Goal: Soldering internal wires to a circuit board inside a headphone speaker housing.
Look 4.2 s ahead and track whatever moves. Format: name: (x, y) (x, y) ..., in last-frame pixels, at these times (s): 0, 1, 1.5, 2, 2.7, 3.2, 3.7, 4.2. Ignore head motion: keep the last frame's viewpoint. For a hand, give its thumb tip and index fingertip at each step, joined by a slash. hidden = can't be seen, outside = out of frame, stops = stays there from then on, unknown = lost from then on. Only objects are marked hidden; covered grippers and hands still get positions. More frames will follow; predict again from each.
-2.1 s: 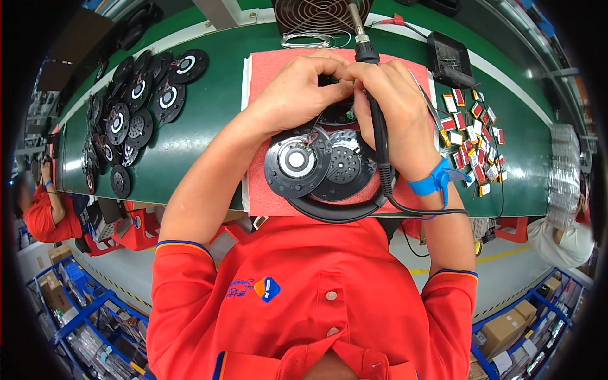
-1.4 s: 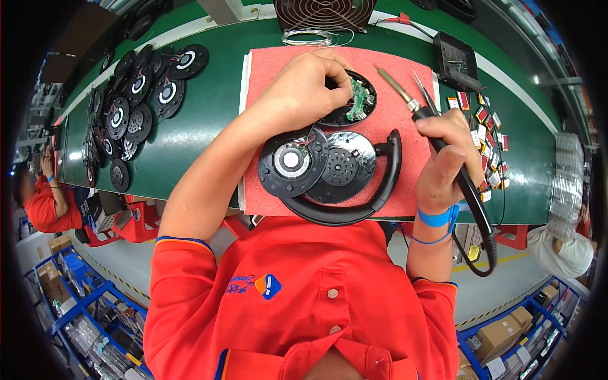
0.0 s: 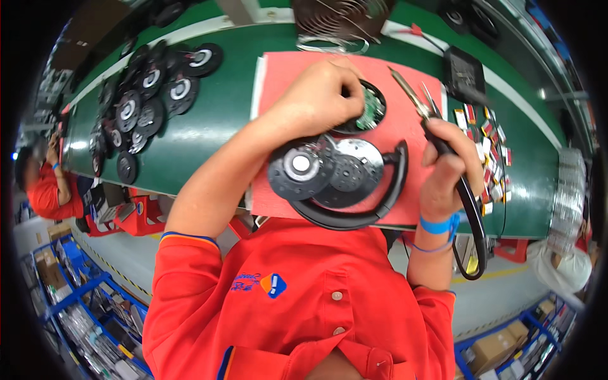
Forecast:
soldering iron: (445, 150) (510, 73) (484, 43) (466, 107) (428, 136) (333, 140) (357, 146) (436, 117)
black headphones with wired speaker plate: (342, 160) (464, 26) (441, 9) stops
black headphones with open earcup: hidden (174, 10) outside (324, 137) (340, 157) (317, 154) (330, 153) (337, 152)
round black speaker plate: (201, 59) (201, 59) (201, 59) (201, 59) (201, 59) (201, 59) (209, 69) (296, 161)
left hand: (357, 105)/(355, 103) (169, 38)/(177, 16) (143, 11)/(144, 4) (286, 110)/(290, 83) (344, 127)/(341, 119) (185, 49)/(176, 58) (203, 40)/(199, 49) (320, 116)/(317, 106)
right hand: (455, 153)/(431, 136) (485, 77)/(499, 66) (469, 44)/(471, 31) (440, 105)/(443, 95) (406, 137)/(404, 130) (331, 142)/(321, 130) (350, 151)/(342, 138) (386, 121)/(414, 83)

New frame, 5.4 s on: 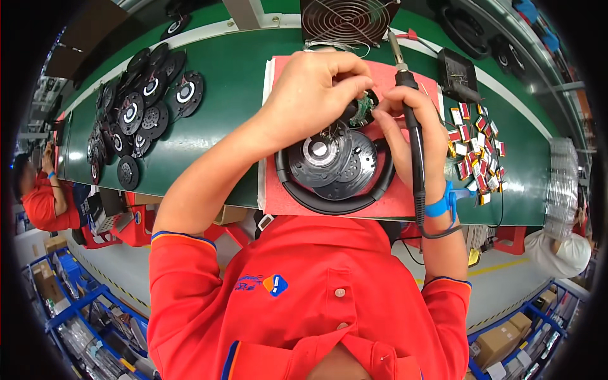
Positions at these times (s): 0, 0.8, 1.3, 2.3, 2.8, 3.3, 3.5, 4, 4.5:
soldering iron: (412, 119) (437, 144) (437, 138) (410, 110) (415, 113) (446, 128) (475, 128) (444, 146) (435, 150)
round black speaker plate: (319, 155) (302, 165) (302, 165) (303, 159) (298, 159) (317, 166) (314, 169) stops
left hand: (364, 84)/(364, 84) (346, 103)/(348, 100) (347, 102)/(345, 97) (363, 93)/(362, 95) (360, 101)/(360, 101) (367, 90)/(361, 88) (359, 106)/(357, 108) (344, 102)/(342, 100) (347, 108)/(343, 103)
right hand: (380, 114)/(387, 97) (439, 142)/(426, 127) (439, 141)/(422, 127) (369, 105)/(384, 80) (373, 104)/(388, 78) (417, 108)/(422, 97) (457, 117)/(459, 102) (458, 149)/(430, 126) (423, 128)/(412, 136)

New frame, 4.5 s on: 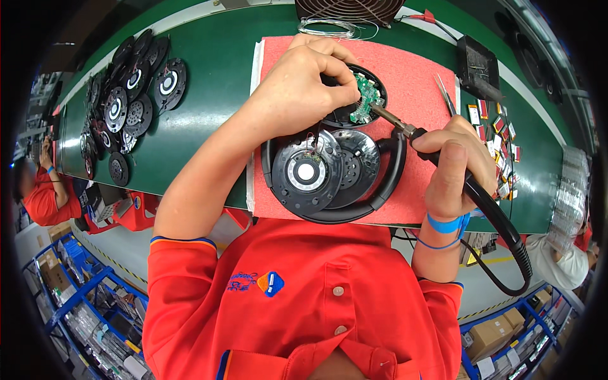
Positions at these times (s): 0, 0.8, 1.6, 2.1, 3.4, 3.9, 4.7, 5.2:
left hand: (351, 97)/(347, 91) (352, 94)/(347, 90) (349, 96)/(345, 91) (350, 97)/(346, 92) (350, 94)/(346, 90) (348, 95)/(346, 91) (346, 91)/(344, 89) (343, 88)/(335, 86)

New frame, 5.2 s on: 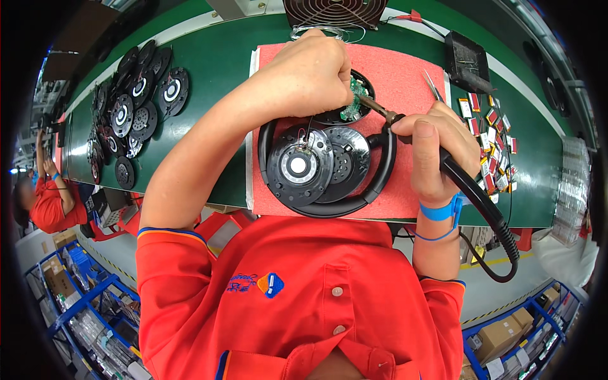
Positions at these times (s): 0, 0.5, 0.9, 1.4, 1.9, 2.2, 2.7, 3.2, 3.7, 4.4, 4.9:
soldering iron: (435, 153) (435, 156) (433, 157) (435, 156) (431, 154) (445, 160) (492, 157) (497, 155) (428, 91) (424, 100) (505, 166)
small lithium battery with leads: hidden hidden hidden hidden hidden hidden (466, 144) (488, 137) (441, 112) (316, 75) (320, 91)
left hand: (335, 90)/(328, 89) (332, 88)/(325, 85) (333, 87)/(326, 83) (334, 86)/(329, 81) (338, 88)/(329, 81) (340, 88)/(331, 81) (334, 86)/(325, 86) (335, 71)/(331, 70) (368, 103)/(375, 78) (348, 85)/(349, 82) (332, 94)/(332, 92)
right hand: (405, 117)/(403, 127) (413, 120)/(401, 126) (398, 121)/(399, 129) (412, 118)/(400, 124) (404, 116)/(396, 123) (421, 119)/(409, 126) (479, 143)/(488, 139) (485, 136)/(490, 130) (376, 92)/(394, 77) (380, 92)/(393, 77) (544, 241)/(496, 121)

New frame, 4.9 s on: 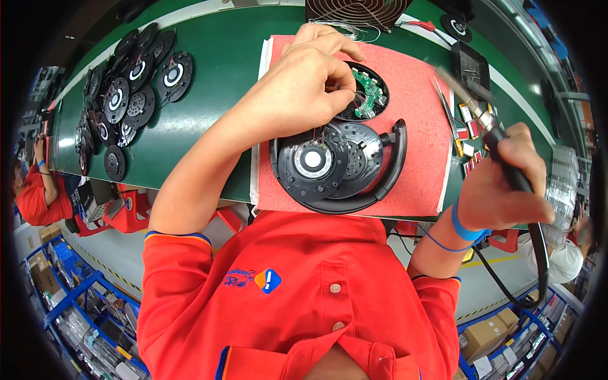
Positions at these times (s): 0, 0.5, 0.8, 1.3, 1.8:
soldering iron: (511, 169) (453, 164) (448, 160) stops
right hand: (544, 235)/(505, 129) (446, 139)/(421, 139) (431, 127)/(412, 135) (442, 130)/(411, 134) (427, 125)/(412, 135)

